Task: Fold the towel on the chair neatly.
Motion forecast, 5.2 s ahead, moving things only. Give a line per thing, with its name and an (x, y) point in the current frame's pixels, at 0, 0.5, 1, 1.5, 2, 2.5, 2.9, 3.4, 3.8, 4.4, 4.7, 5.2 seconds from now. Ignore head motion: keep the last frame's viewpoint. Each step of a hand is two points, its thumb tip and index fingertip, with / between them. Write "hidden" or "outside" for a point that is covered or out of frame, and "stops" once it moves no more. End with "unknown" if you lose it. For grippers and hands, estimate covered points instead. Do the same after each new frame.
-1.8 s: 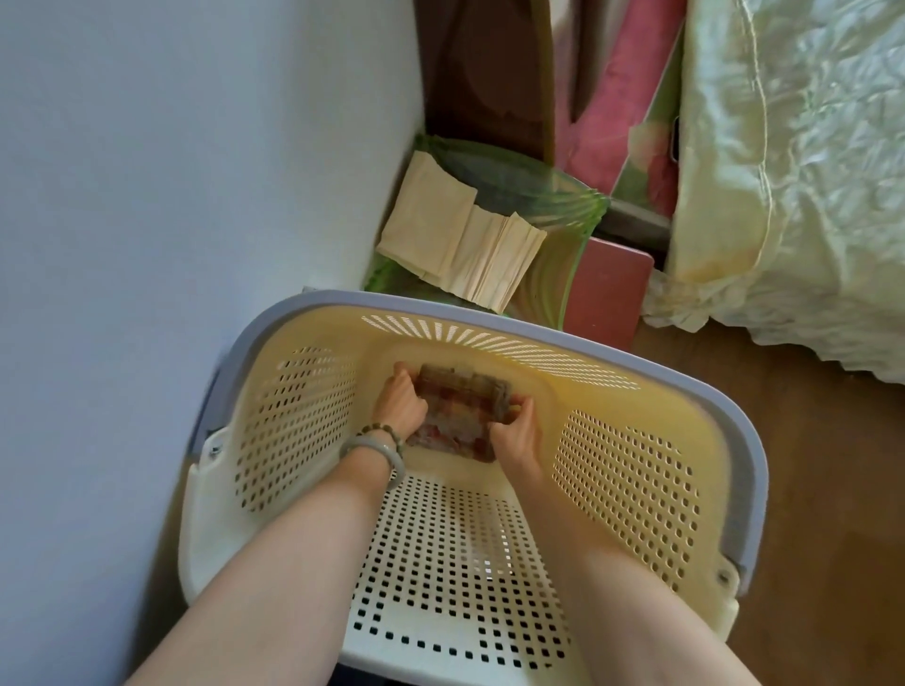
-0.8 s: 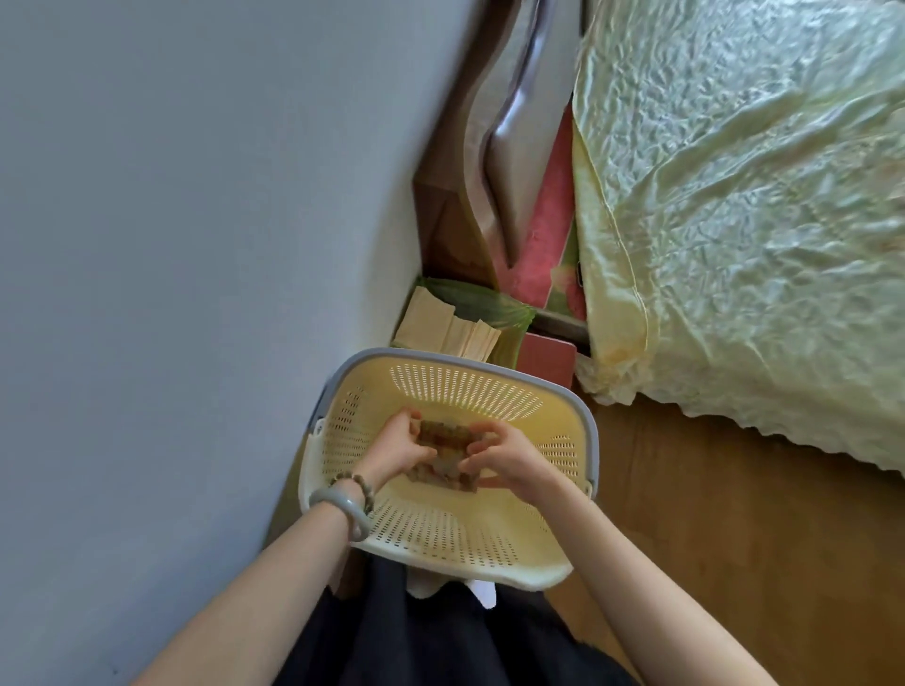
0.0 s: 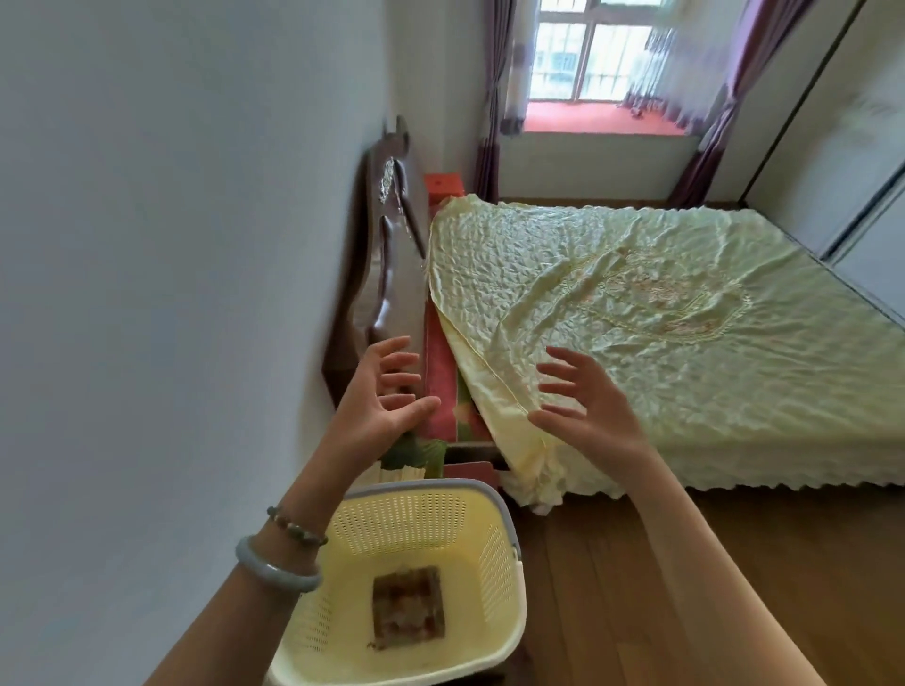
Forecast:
left hand: (441, 399)/(412, 338) (729, 523)/(708, 379) outside outside outside outside outside outside outside outside outside outside
right hand: (524, 417)/(543, 352) (855, 574)/outside outside unknown

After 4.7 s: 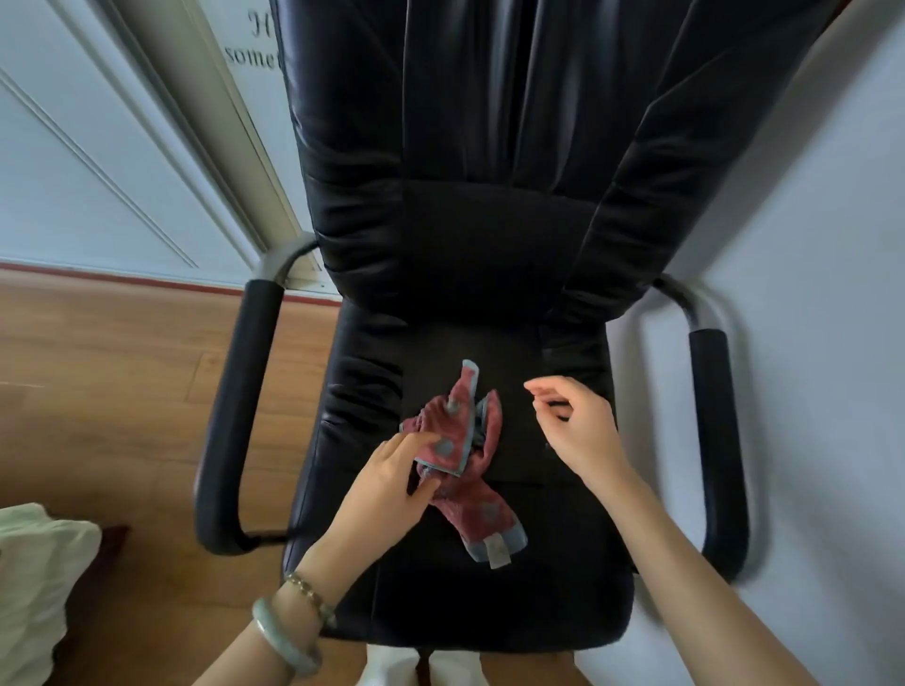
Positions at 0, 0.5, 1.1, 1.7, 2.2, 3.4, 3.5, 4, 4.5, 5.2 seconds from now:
pink and gray polka-dot towel: (462, 458) (462, 454) (472, 473) (521, 454) (643, 194) hidden hidden hidden (454, 430) (449, 452)
left hand: (436, 482)/(440, 440) (463, 500)/(465, 462) (390, 439)/(398, 427) (307, 354)/(339, 336) outside unknown
right hand: (539, 404)/(525, 384) (492, 375)/(468, 353) (535, 408)/(535, 408) (684, 344)/(662, 343) outside/(876, 87) outside outside outside (559, 311)/(547, 308) (531, 501)/(523, 498)

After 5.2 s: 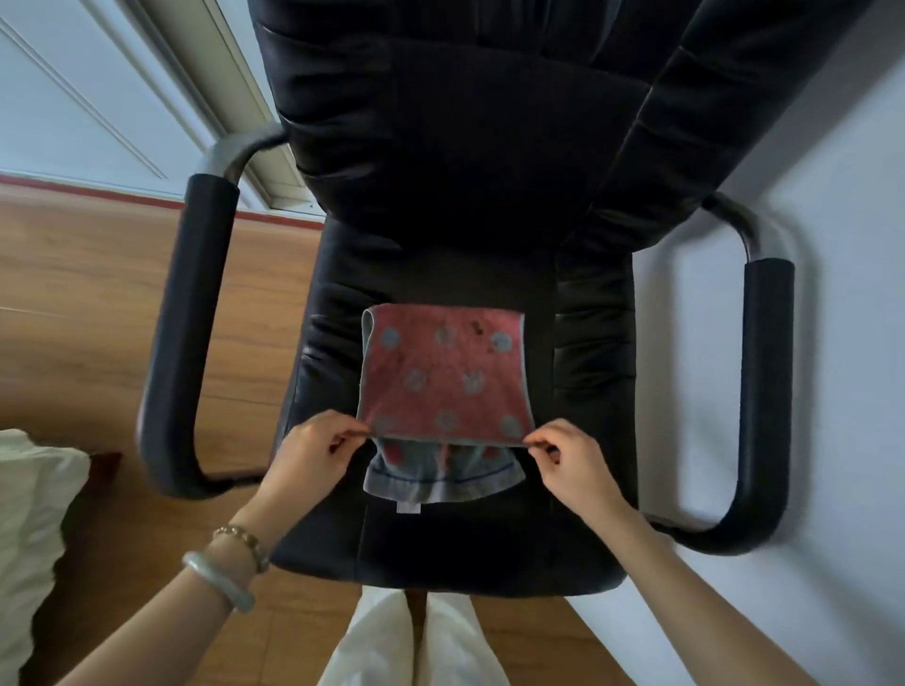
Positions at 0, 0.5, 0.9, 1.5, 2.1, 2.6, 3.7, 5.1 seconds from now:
pink and gray polka-dot towel: (444, 393) (442, 405) (443, 402) (453, 384) (461, 319) (451, 459) (453, 421) (498, 420)
left hand: (356, 441)/(369, 432) (365, 531)/(373, 494) (364, 498)/(366, 485) (279, 334)/(288, 300) (333, 371)/(344, 363) (340, 536)/(359, 531) (386, 424)/(372, 431) (539, 419)/(530, 389)
right hand: (533, 448)/(524, 445) (513, 491)/(506, 466) (527, 483)/(521, 473) (616, 329)/(606, 298) (594, 388)/(582, 373) (549, 553)/(545, 539) (525, 456)/(537, 401) (565, 458)/(584, 407)

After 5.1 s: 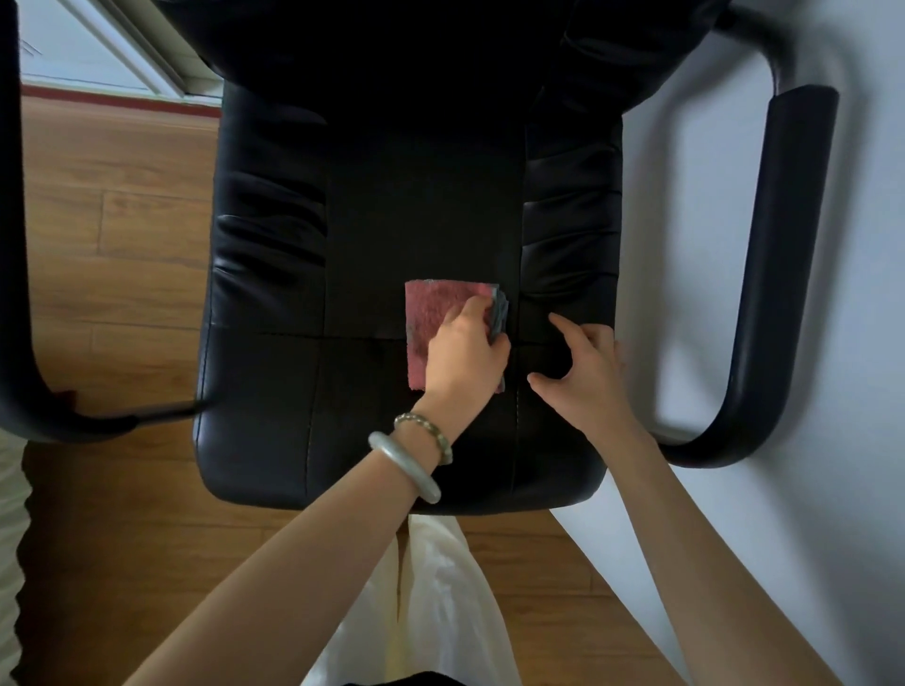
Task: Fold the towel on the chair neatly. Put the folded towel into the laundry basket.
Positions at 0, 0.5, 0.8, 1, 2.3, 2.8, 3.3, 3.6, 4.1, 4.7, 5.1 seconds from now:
pink and gray polka-dot towel: (452, 332) (457, 336) (458, 337) (459, 338) outside hidden hidden hidden hidden hidden hidden
left hand: (497, 329)/(488, 294) (401, 346)/(380, 328) (435, 374)/(402, 368) (435, 378)/(421, 386) outside unknown
right hand: (529, 371)/(552, 312) (508, 309)/(515, 285) (475, 313)/(477, 273) (479, 321)/(479, 289) outside unknown

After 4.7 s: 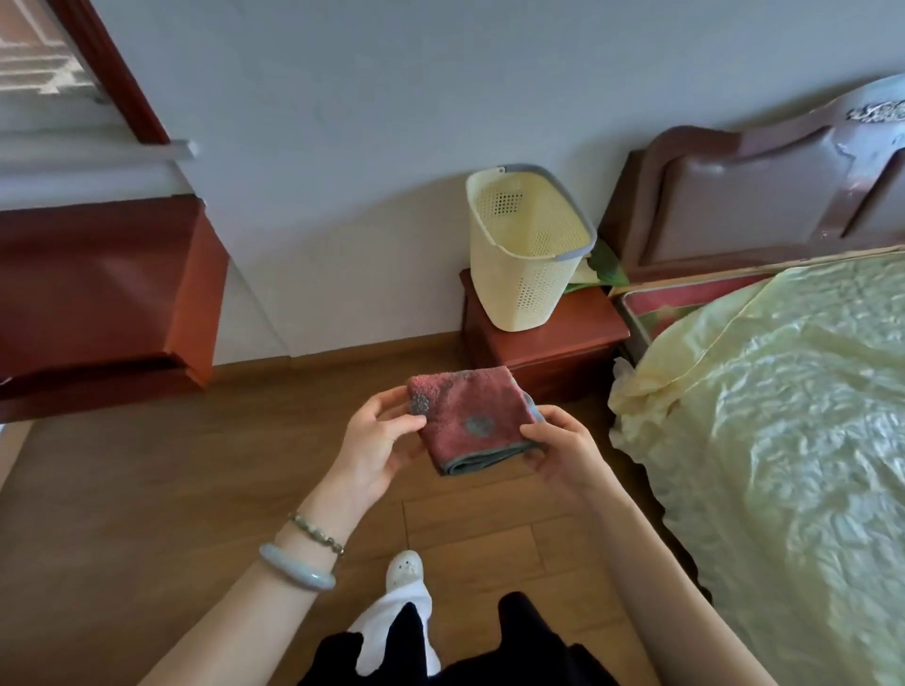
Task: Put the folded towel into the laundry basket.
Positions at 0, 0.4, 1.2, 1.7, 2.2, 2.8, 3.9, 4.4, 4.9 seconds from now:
pink and gray polka-dot towel: (474, 419) (428, 307) (477, 180) (513, 179) (520, 234) (514, 282) stops
left hand: (426, 422)/(419, 392) (391, 310)/(390, 291) (457, 173)/(462, 162) (504, 164)/(515, 157) (511, 221)/(522, 221) (509, 267)/(516, 271) (532, 206)/(545, 203) (565, 112)/(600, 85) (571, 59)/(631, 30)
right hand: (518, 432)/(517, 421) (459, 316)/(466, 309) (496, 187)/(506, 190) (521, 196)/(534, 197) (525, 247)/(536, 250) (516, 298)/(525, 298) (539, 209)/(561, 210) (572, 129)/(611, 109) (578, 95)/(641, 57)

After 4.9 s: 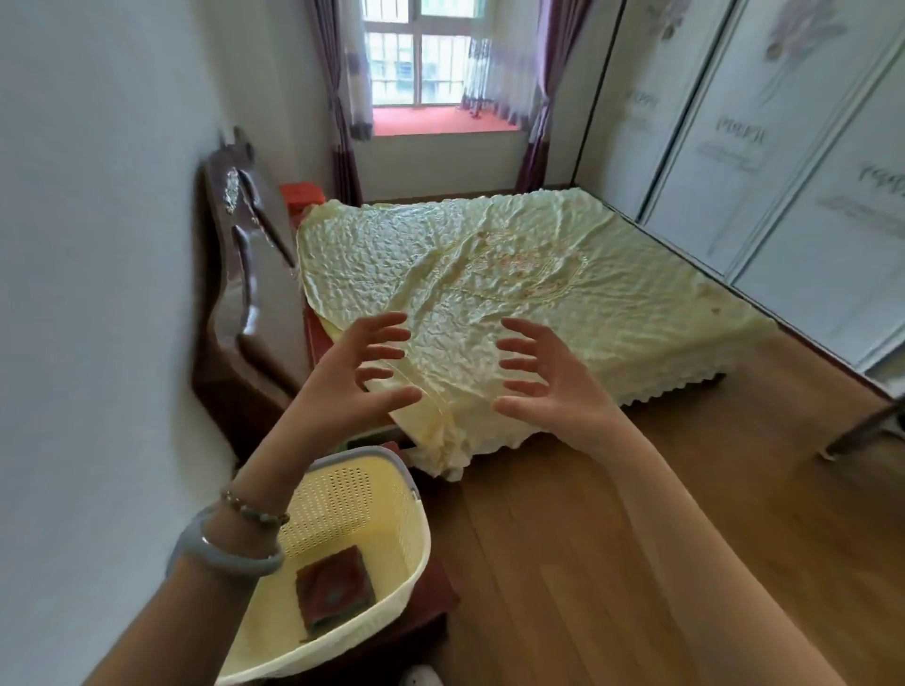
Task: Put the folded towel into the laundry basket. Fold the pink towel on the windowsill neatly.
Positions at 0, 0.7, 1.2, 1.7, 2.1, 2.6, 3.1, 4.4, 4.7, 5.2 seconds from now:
left hand: (433, 399)/(410, 316) (791, 354)/(790, 264) outside outside outside outside outside (871, 119)/(857, 102) (821, 117)/(811, 100) (753, 95)/(742, 81)
right hand: (486, 404)/(498, 319) (859, 386)/outside outside outside outside outside outside (890, 119)/(897, 98) (840, 115)/(841, 96) (764, 95)/(767, 77)

